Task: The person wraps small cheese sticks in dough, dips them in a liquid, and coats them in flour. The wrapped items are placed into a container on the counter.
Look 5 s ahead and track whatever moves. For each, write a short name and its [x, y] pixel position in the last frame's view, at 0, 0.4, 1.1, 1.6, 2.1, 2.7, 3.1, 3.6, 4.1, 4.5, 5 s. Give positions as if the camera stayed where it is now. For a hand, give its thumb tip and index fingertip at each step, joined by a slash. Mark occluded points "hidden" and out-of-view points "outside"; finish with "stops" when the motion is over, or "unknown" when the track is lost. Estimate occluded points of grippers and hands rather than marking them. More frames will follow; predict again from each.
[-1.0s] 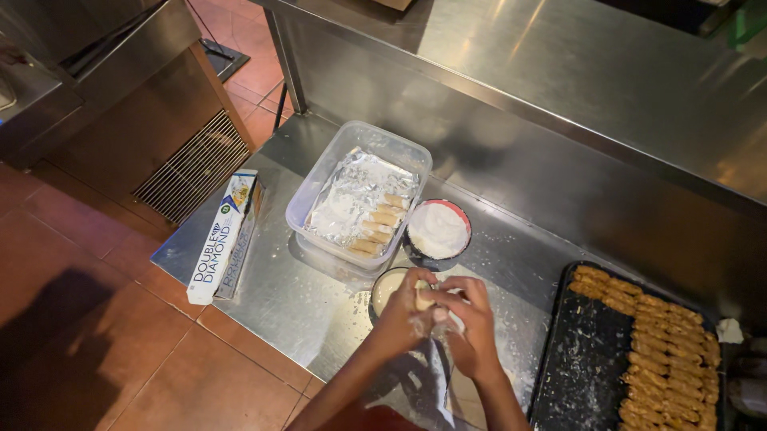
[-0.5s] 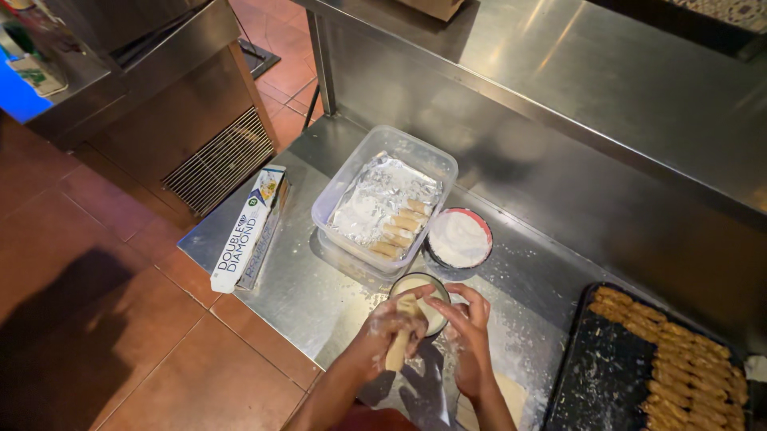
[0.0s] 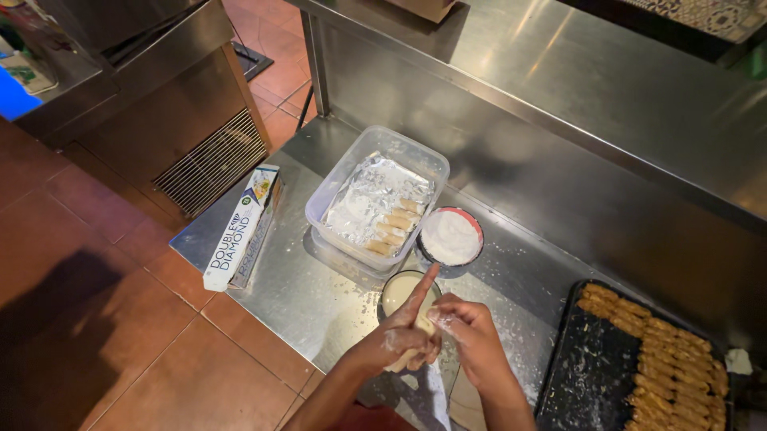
dough-wrapped cheese stick: [407, 350] [415, 340] [420, 320] [388, 316] [391, 305] [443, 319] [451, 321] [446, 329] [437, 314] [425, 312] [417, 289]
left hand: [425, 344]/[433, 267] [425, 335]/[435, 268] [431, 323]/[431, 268] [402, 311]/[394, 294] [409, 315]/[403, 310] [459, 343]/[467, 325] [465, 344]/[465, 306] [465, 349]/[474, 330] [454, 323]/[450, 319] [436, 327]/[437, 311] [426, 295]/[425, 283]
right hand: [436, 318]/[431, 322] [437, 340]/[435, 313] [434, 339]/[442, 325] [423, 316]/[415, 295] [420, 320]/[417, 294] [478, 332]/[470, 315] [461, 339]/[460, 320] [468, 327]/[459, 321] [439, 346]/[442, 313] [438, 326]/[433, 306] [419, 315]/[421, 300]

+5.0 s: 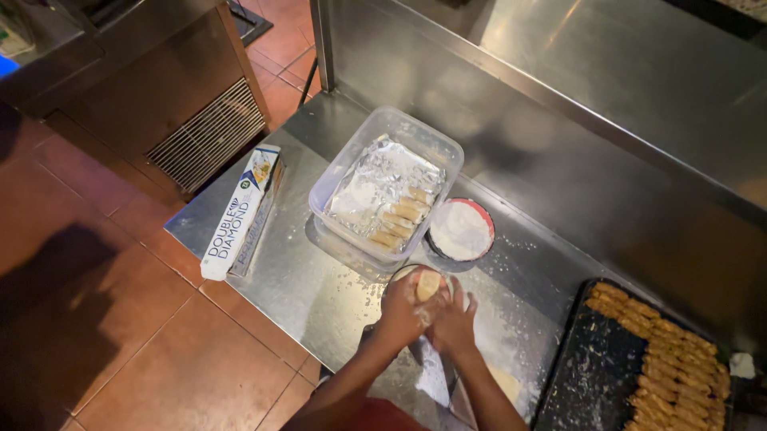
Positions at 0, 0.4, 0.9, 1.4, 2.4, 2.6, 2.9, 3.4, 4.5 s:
dough-wrapped cheese stick: [428, 286] [443, 299] [449, 309] [428, 323] [427, 337] [429, 333] [434, 334] [445, 331] [453, 238]
left hand: [440, 296]/[439, 284] [452, 307]/[450, 286] [457, 318]/[467, 296] [446, 325]/[468, 280] [443, 315]/[453, 285] [450, 315]/[458, 288] [450, 314]/[459, 301] [458, 309]/[451, 286] [307, 340]/[309, 327]
right hand: [428, 311]/[430, 294] [463, 323]/[456, 298] [455, 323]/[456, 305] [462, 324]/[441, 293] [428, 366]/[445, 299] [424, 372]/[449, 295] [421, 360]/[453, 296] [439, 347]/[453, 292] [460, 241]/[460, 234]

